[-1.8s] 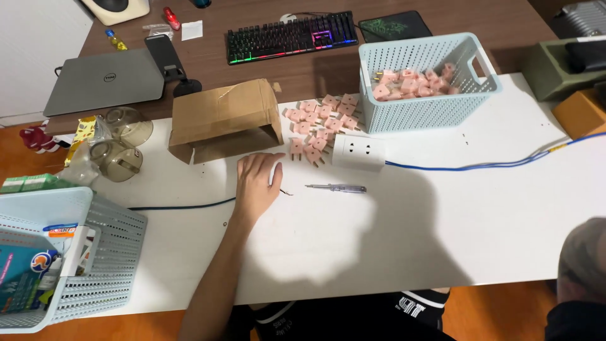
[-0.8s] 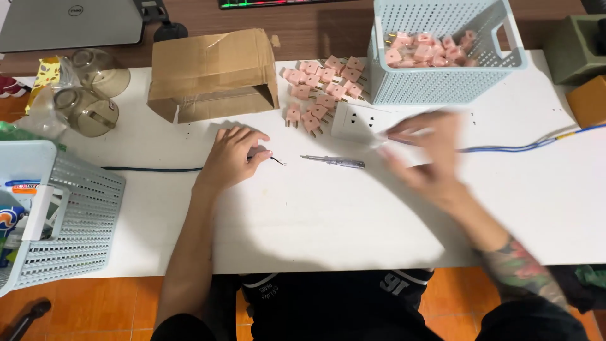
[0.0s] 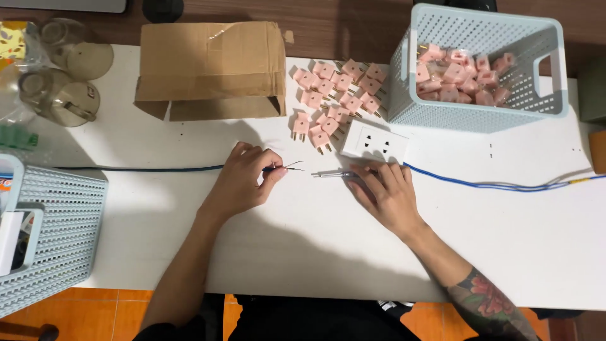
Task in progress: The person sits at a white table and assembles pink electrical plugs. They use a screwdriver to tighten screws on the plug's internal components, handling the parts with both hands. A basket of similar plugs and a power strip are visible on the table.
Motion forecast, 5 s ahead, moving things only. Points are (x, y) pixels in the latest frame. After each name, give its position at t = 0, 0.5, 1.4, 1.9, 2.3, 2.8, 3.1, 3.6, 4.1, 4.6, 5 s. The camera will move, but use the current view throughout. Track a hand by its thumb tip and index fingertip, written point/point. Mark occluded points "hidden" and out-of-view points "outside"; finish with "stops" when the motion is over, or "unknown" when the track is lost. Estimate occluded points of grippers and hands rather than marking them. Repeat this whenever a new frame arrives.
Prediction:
clear-handled tester screwdriver: (339, 174) (352, 181) stops
dark blue cable with stripped ends: (180, 170) (206, 207) (229, 194) (233, 203) (224, 208) (219, 212) stops
left hand: (284, 173)/(281, 170) (322, 209)/(326, 205) (327, 209)/(331, 206) (343, 201)/(337, 201) (340, 208)/(331, 206) (336, 209)/(329, 207) (332, 204)/(324, 209) (334, 207)/(326, 214) (334, 209)/(326, 216) (334, 210)/(327, 212) (333, 205)/(327, 206)
right hand: (351, 184)/(355, 171) (339, 213)/(337, 202) (345, 206)/(346, 202) (353, 198)/(354, 196) (349, 203)/(349, 199) (349, 204)/(346, 202) (351, 208)/(350, 200) (346, 214)/(347, 206) (346, 213)/(347, 209) (348, 209)/(349, 205) (361, 197)/(360, 196)

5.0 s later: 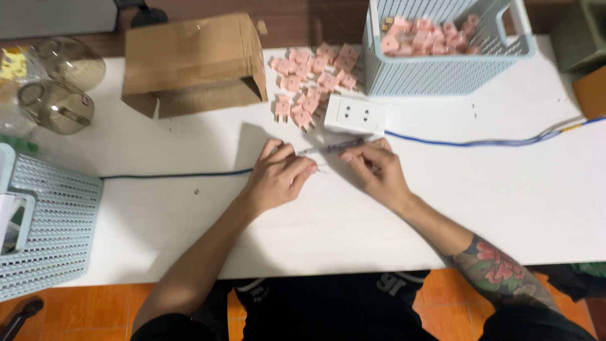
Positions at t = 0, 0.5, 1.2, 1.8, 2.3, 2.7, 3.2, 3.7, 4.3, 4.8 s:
dark blue cable with stripped ends: (202, 174) (202, 172) (201, 173) (201, 173) (201, 173) (201, 173) (201, 172) (200, 172) (199, 172) (184, 165)
left hand: (315, 167)/(310, 171) (316, 166)/(312, 170) (315, 162)/(313, 166) (314, 162)/(311, 166) (311, 161)/(310, 162) (313, 162)/(312, 163) (309, 158)/(311, 161) (312, 161)/(311, 162) (312, 162)/(308, 164) (289, 154)/(291, 145)
right hand: (343, 157)/(343, 159) (329, 167)/(330, 160) (326, 171)/(328, 165) (328, 166)/(330, 164) (329, 169)/(333, 157) (332, 167)/(326, 165) (331, 168)/(333, 155) (330, 166)/(333, 162) (332, 166)/(329, 161) (340, 157)/(342, 149)

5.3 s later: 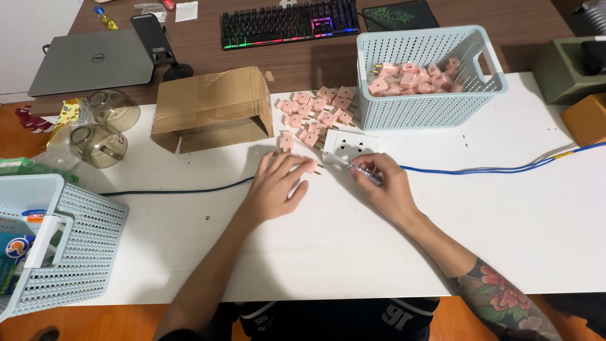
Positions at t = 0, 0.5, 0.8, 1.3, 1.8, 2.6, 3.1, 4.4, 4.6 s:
clear-handled tester screwdriver: (354, 168) (371, 159) (363, 157) (359, 163) (355, 172) (339, 186) (331, 195) stops
pink two-pin plug: (309, 167) (322, 180) (324, 186) (327, 191) (329, 193) (323, 199) (326, 205) stops
left hand: (305, 183)/(311, 165) (324, 194)/(321, 170) (325, 197)/(327, 177) (328, 197)/(330, 184) (331, 202)/(327, 182) (331, 204)/(325, 195) (334, 212)/(331, 199) (332, 215)/(325, 203) (332, 215)/(325, 204)
right hand: (350, 172)/(354, 164) (365, 158)/(369, 156) (361, 163)/(368, 155) (361, 166)/(364, 141) (356, 177)/(360, 152) (342, 193)/(341, 172) (332, 198)/(329, 186) (334, 192)/(323, 175) (328, 196)/(324, 181)

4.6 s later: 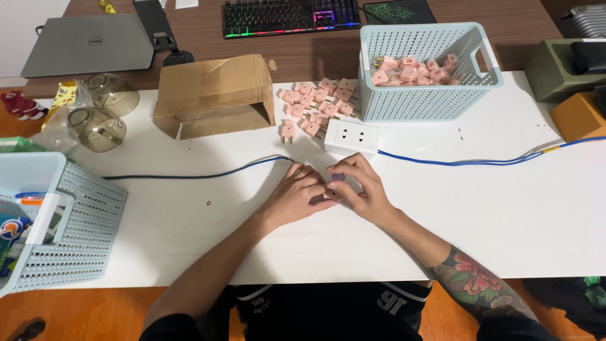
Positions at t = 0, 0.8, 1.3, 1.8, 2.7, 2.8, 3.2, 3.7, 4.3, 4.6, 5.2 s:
clear-handled tester screwdriver: (337, 179) (335, 182) (336, 181) (338, 179) (337, 182) (337, 180) (339, 178) (338, 181) (338, 181) (338, 178) (350, 170)
right hand: (333, 183)/(329, 167) (330, 187)/(326, 171) (336, 182)/(330, 170) (341, 179)/(333, 164) (339, 180)/(330, 167) (343, 176)/(330, 164) (340, 176)/(331, 162) (339, 177)/(330, 161) (340, 176)/(333, 163) (337, 179)/(332, 164) (357, 162)/(351, 146)

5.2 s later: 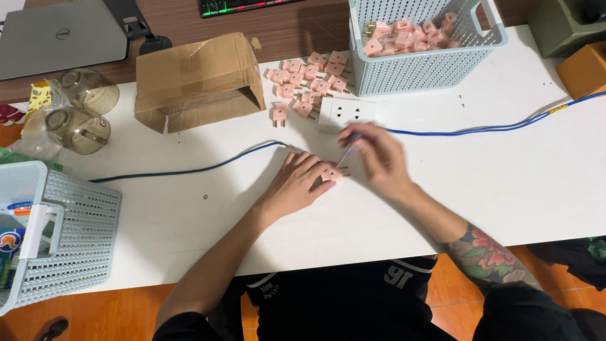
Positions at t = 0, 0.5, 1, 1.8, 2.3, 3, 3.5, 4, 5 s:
clear-handled tester screwdriver: (347, 152) (372, 131) (362, 176) (357, 179) (342, 161) (355, 175) (353, 177) (354, 171) (366, 136)
pink two-pin plug: (330, 174) (328, 174) (305, 154) (282, 130) (274, 130) (320, 172) (325, 177) stops
small metal nut: hidden hidden (329, 177) (321, 173) (305, 150) stops
left hand: (334, 184)/(331, 170) (321, 165)/(330, 152) (294, 146)/(304, 136) (266, 123)/(277, 112) (260, 122)/(271, 114) (312, 163)/(319, 154) (329, 187)/(326, 159) (325, 189)/(324, 158) (331, 186)/(328, 171)
right hand: (355, 142)/(348, 125) (355, 134)/(362, 105) (340, 176)/(333, 176) (330, 185)/(325, 184) (316, 162)/(312, 157) (325, 184)/(326, 163) (331, 188)/(330, 169) (333, 186)/(331, 165) (353, 144)/(347, 126)

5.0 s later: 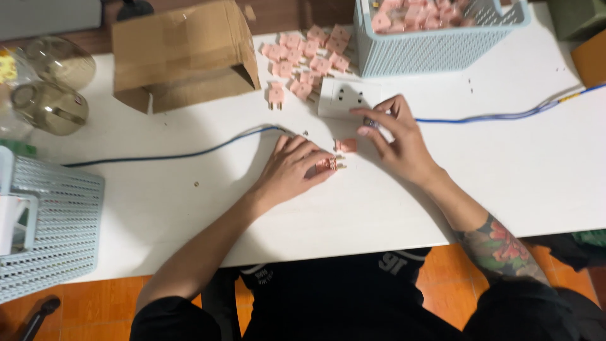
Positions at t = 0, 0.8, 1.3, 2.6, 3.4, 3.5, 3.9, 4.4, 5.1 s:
clear-handled tester screwdriver: (374, 122) (351, 145) (343, 152) (348, 150) (358, 114) (360, 115) (352, 123) (345, 124) (343, 124)
left hand: (333, 174)/(330, 158) (334, 170)/(329, 159) (336, 171)/(327, 162) (336, 169)/(328, 157) (317, 145)/(318, 127) (312, 142)/(312, 123) (279, 131)/(274, 127) (276, 120)/(272, 129) (290, 127)/(287, 136)
right hand: (360, 131)/(354, 111) (353, 148)/(347, 118) (339, 160)/(334, 136) (353, 149)/(349, 129) (366, 120)/(377, 108) (366, 121)/(373, 109) (365, 135)/(357, 120) (364, 136)/(356, 129) (348, 133)/(348, 127)

